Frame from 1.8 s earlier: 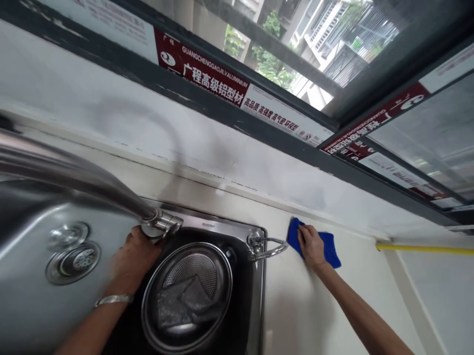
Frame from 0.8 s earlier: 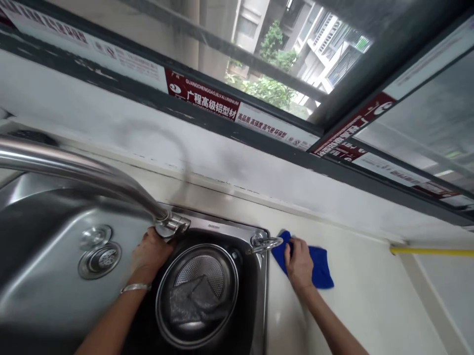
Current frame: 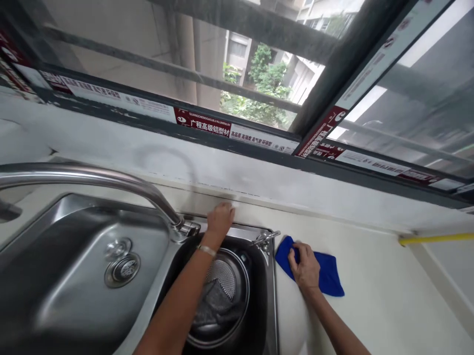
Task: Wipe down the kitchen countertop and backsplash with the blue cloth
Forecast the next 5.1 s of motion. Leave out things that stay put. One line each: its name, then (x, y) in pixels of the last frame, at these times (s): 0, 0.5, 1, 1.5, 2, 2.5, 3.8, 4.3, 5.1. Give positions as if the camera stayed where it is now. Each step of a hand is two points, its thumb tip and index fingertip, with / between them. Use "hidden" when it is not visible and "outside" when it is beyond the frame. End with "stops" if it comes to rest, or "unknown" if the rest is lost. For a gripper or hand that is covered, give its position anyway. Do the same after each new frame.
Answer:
left hand: (231, 210)/(229, 209) (229, 198)/(221, 199) unknown

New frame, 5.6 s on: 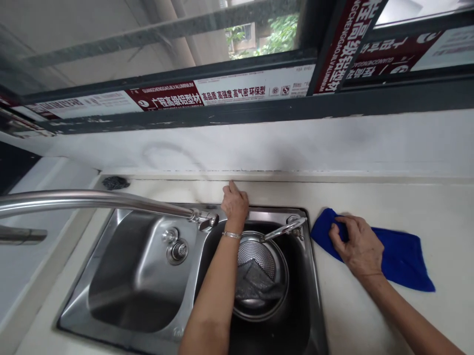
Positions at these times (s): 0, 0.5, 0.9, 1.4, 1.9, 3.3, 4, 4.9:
blue cloth: (373, 250) (366, 242) (319, 195) (252, 195) (257, 195) (359, 218) (349, 218) outside
left hand: (238, 192)/(231, 182) (241, 197)/(240, 185) (200, 258)/(185, 244) (204, 257)/(194, 252) (203, 253)/(190, 251) unknown
right hand: (334, 224)/(336, 218) (331, 212)/(332, 206) (290, 189)/(288, 190) (226, 197)/(225, 195) (242, 202)/(230, 196) (337, 191)/(354, 181) (317, 206)/(315, 188) outside/(323, 351)

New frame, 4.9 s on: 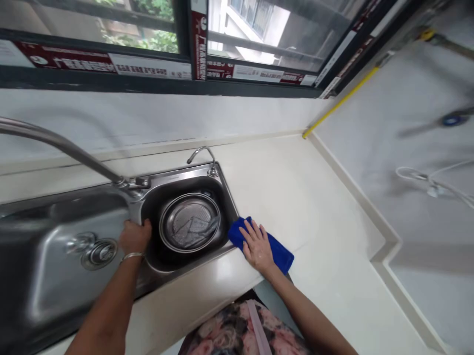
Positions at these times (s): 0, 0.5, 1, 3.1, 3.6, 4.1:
blue cloth: (261, 247) (293, 252) (278, 262) outside outside (197, 306)
left hand: (149, 220)/(134, 226) (152, 219)/(131, 226) (77, 290)/(65, 288) unknown
right hand: (245, 242)/(239, 228) (287, 241)/(287, 226) (264, 259)/(265, 240) outside outside (186, 327)/outside

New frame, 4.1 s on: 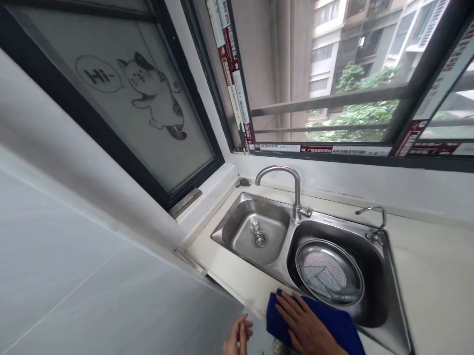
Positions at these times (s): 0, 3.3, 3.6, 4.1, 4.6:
blue cloth: (314, 324) outside outside outside outside
left hand: (243, 324)/(247, 316) (346, 304)/(346, 305) (397, 287)/(382, 265) (413, 257)/(395, 241) (413, 256)/(397, 240)
right hand: (297, 329)/(274, 307) outside outside outside outside

